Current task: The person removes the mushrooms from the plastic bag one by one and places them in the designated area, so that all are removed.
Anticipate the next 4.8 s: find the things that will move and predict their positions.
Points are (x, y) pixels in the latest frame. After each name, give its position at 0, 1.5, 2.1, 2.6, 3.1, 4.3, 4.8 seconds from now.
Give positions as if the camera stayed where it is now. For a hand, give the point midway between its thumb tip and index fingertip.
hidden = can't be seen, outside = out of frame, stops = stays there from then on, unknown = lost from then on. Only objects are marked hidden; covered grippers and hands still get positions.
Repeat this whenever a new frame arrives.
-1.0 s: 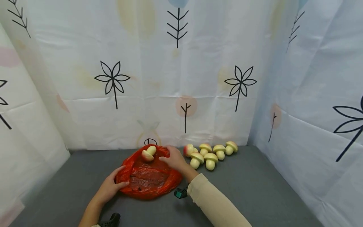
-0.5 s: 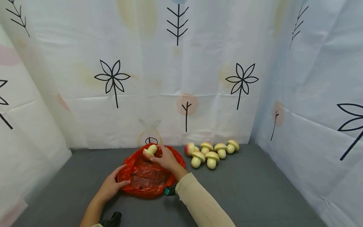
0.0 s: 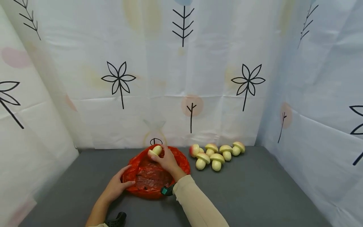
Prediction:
toy mushroom with red-tinged cap: (155, 152) (151, 154) (150, 156) (154, 157) (151, 158) (153, 158) (148, 157)
right hand: (154, 151) (149, 155) (146, 161) (152, 163) (149, 163) (149, 164) (152, 163)

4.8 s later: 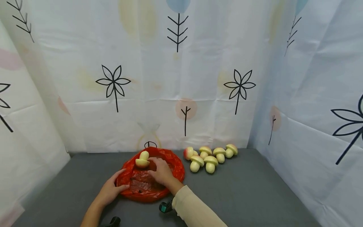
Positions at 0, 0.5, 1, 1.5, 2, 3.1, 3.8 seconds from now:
toy mushroom with red-tinged cap: (143, 160) (145, 159) (142, 163) (145, 164) (148, 166) (175, 159) (207, 159)
right hand: (146, 166) (142, 162) (139, 165) (141, 166) (145, 167) (175, 161) (208, 160)

